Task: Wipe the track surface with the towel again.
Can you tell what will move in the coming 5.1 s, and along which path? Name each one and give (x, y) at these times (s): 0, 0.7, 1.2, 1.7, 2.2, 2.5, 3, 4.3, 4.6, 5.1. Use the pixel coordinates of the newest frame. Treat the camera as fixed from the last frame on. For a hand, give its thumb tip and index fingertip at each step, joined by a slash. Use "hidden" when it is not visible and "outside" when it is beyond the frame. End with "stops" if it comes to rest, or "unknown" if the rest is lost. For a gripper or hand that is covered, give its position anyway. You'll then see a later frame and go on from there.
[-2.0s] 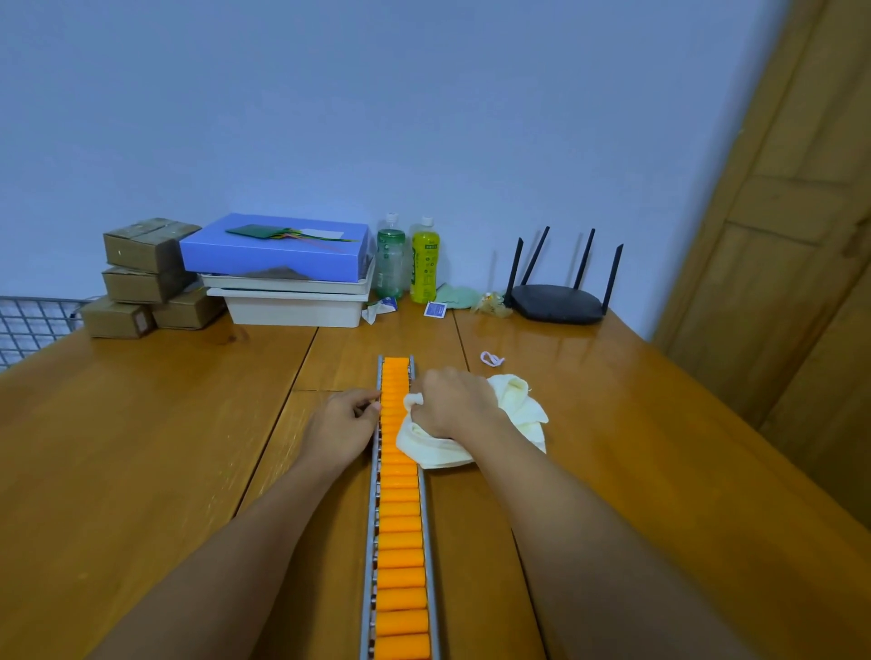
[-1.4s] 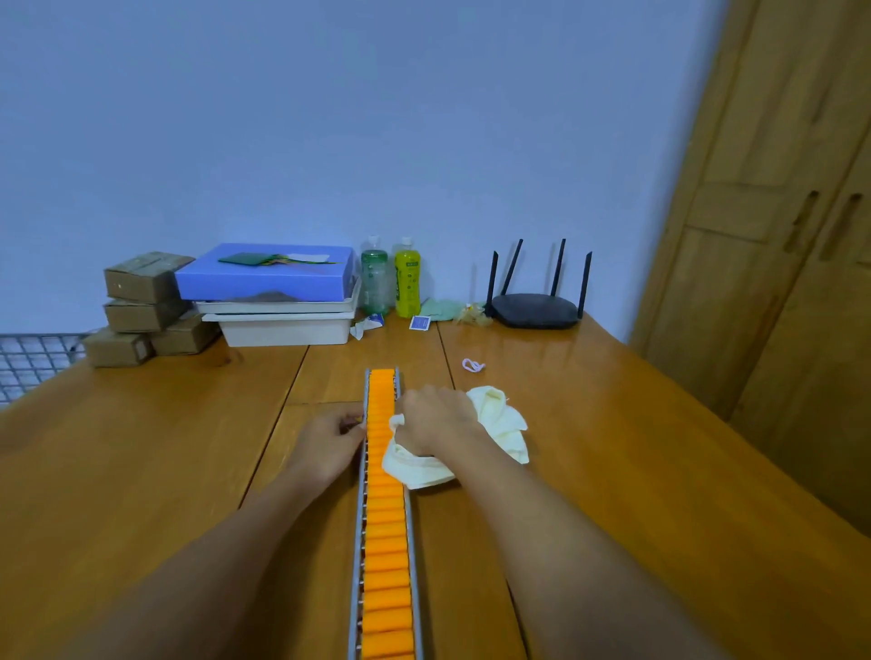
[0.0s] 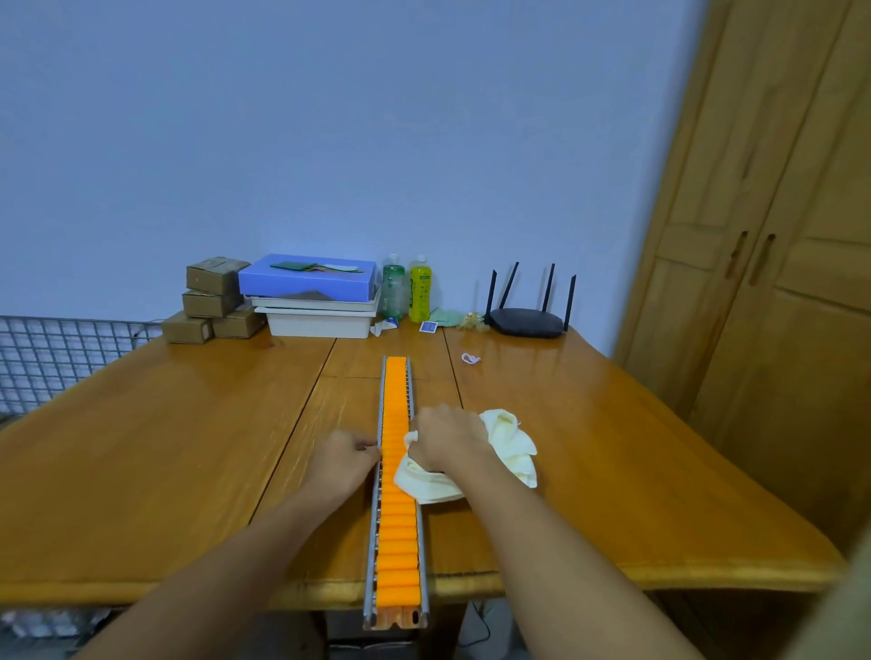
white towel: (470, 457) (484, 505) (497, 550) (517, 608) (502, 630) (440, 525) (365, 407) (353, 372) (350, 376) (347, 386)
left hand: (377, 445)/(377, 437) (372, 490)/(375, 483) (368, 535)/(378, 533) (361, 589)/(376, 589) (356, 557)/(367, 568) (346, 470)/(376, 507) (357, 341)/(364, 334) (382, 343)/(374, 335) (381, 347)/(379, 343) (383, 357)/(377, 357)
right hand: (416, 441)/(423, 437) (420, 483)/(427, 475) (425, 533)/(430, 515) (430, 605)/(431, 563) (411, 573)/(435, 607) (384, 473)/(400, 503) (361, 322)/(378, 339) (406, 380)/(408, 379) stops

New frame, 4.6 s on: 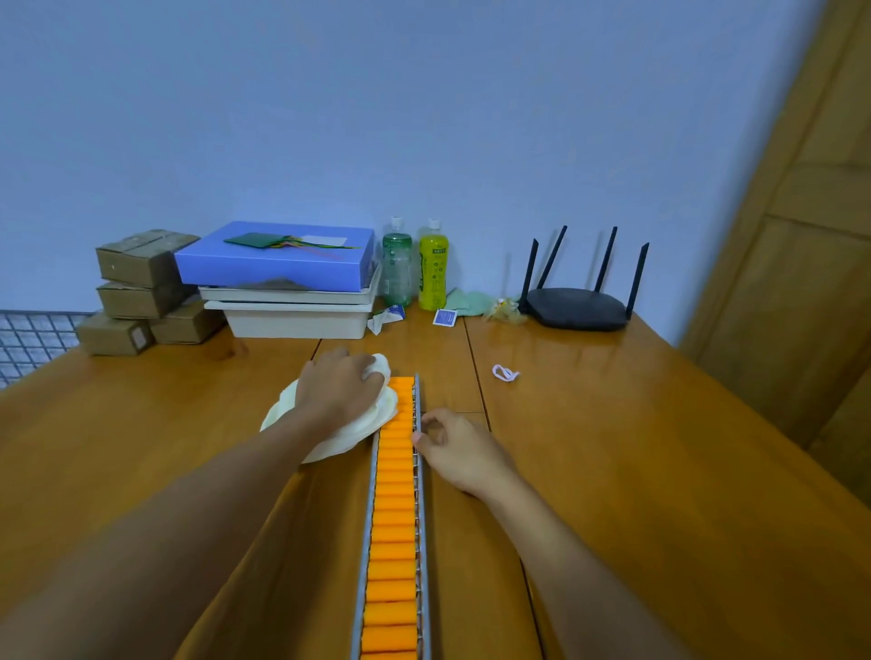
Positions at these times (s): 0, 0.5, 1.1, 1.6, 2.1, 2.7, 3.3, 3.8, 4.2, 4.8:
white towel: (331, 411) (322, 434) (300, 472) (283, 516) (259, 573) outside outside outside outside hidden
left hand: (374, 367)/(372, 357) (376, 389)/(370, 382) (370, 426)/(365, 407) (364, 466)/(359, 441) (355, 518)/(355, 480) (334, 637)/(341, 572) outside outside outside unknown
right hand: (413, 429)/(419, 418) (417, 427)/(422, 420) (415, 440)/(410, 433) (418, 481)/(420, 468) (416, 553)/(414, 521) (420, 648)/(415, 614) outside outside outside outside

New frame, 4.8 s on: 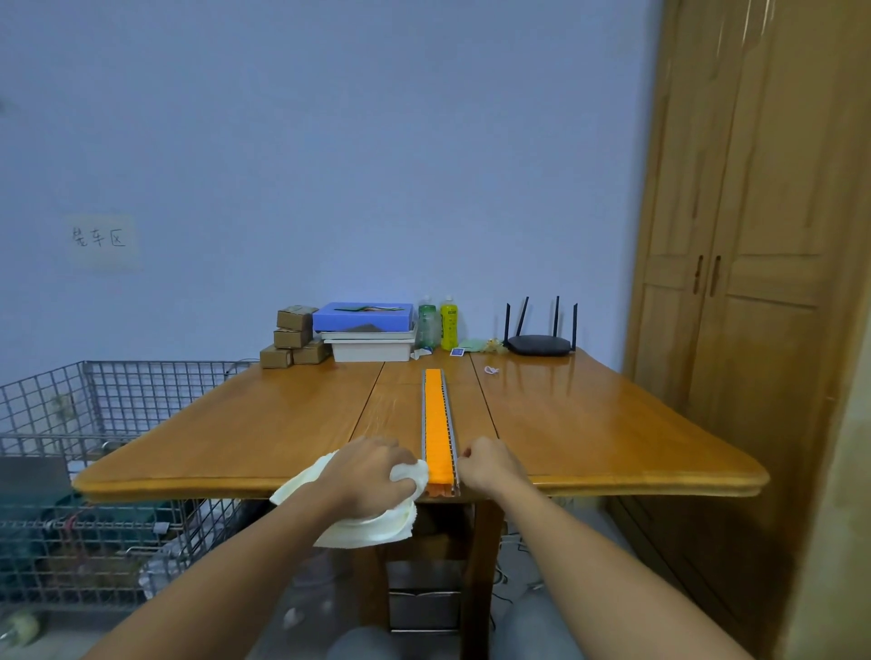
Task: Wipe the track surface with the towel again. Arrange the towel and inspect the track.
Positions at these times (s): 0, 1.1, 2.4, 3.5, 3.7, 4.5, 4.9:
white towel: (354, 502) (384, 424) (435, 353) (450, 349) (464, 336) (442, 336) (439, 339)
left hand: (413, 475)/(416, 459) (415, 354)/(396, 373) (395, 300)/(406, 314) (415, 319)/(413, 321) (437, 308)/(442, 309) (412, 284)/(423, 293) (395, 293)/(406, 303)
right hand: (463, 460)/(464, 470) (421, 360)/(405, 381) (474, 303)/(467, 320) (483, 291)/(486, 319) (474, 286)/(478, 311) (474, 297)/(463, 313) (481, 292)/(473, 319)

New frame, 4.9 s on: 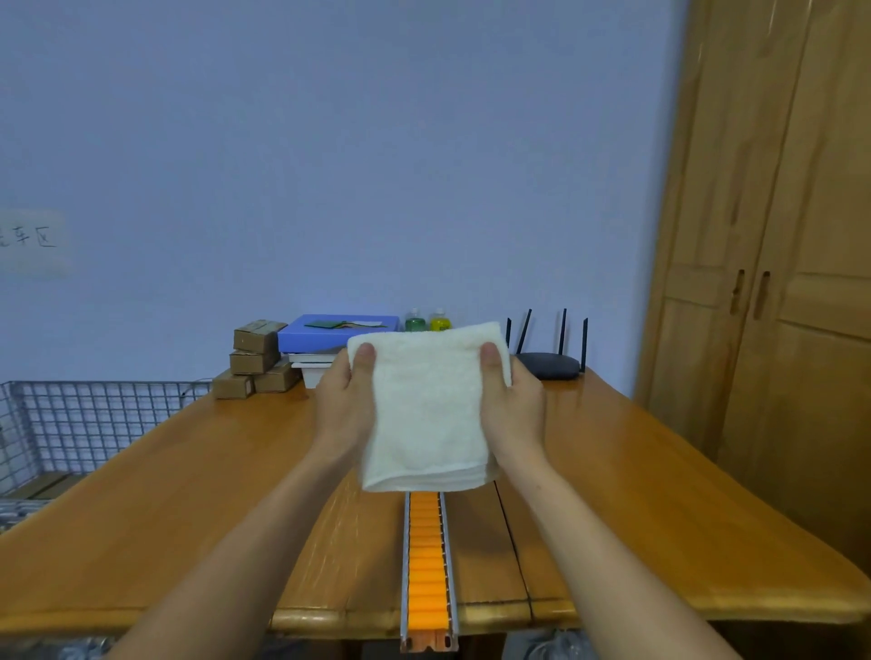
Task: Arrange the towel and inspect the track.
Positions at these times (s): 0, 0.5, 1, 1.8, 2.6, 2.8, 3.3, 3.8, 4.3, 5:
white towel: (427, 408) (433, 419) (497, 441) (532, 498) (521, 502) (522, 492) stops
left hand: (365, 342)/(381, 352) (367, 354)/(387, 364) (439, 381)/(448, 396) (493, 446)/(482, 459) (474, 441)/(465, 455) (440, 419)/(437, 427) (407, 407)/(410, 395) (416, 402)/(416, 402) (414, 416)/(420, 409) (417, 437)/(423, 427)
right hand: (490, 343)/(476, 377) (494, 355)/(486, 392) (540, 378)/(531, 408) (559, 448)/(575, 469) (547, 457)/(546, 452) (512, 452)/(513, 449) (435, 434)/(433, 431) stops

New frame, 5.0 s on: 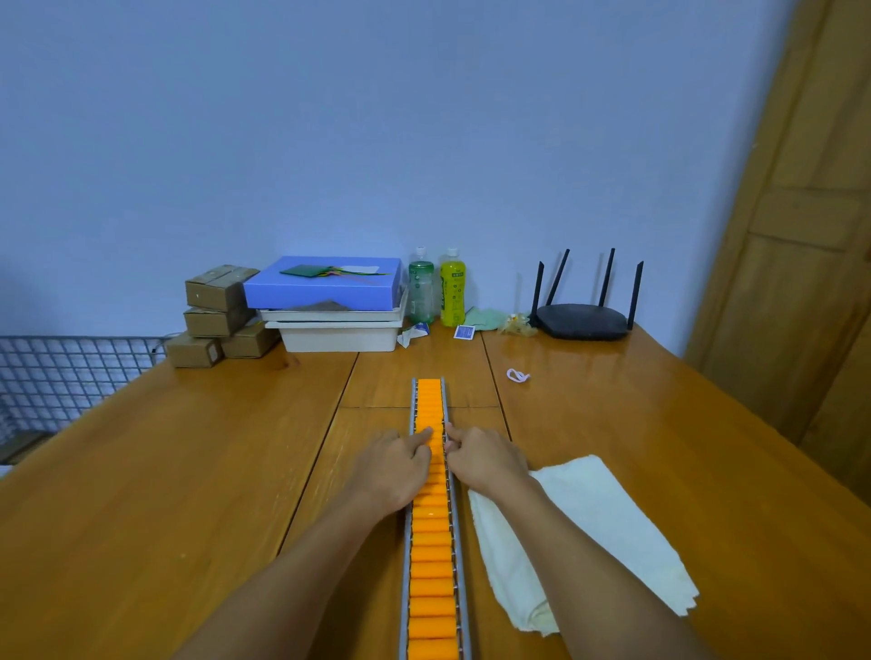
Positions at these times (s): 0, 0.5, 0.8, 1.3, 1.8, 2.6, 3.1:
left hand: (422, 439)/(430, 421) (425, 472)/(429, 445) (425, 485)/(430, 459) (427, 525)/(432, 493) (430, 590)/(434, 542) outside outside
right hand: (448, 437)/(443, 420) (452, 435)/(451, 435) (469, 448)/(460, 456) (468, 502)/(462, 493) (478, 561)/(471, 541) outside outside

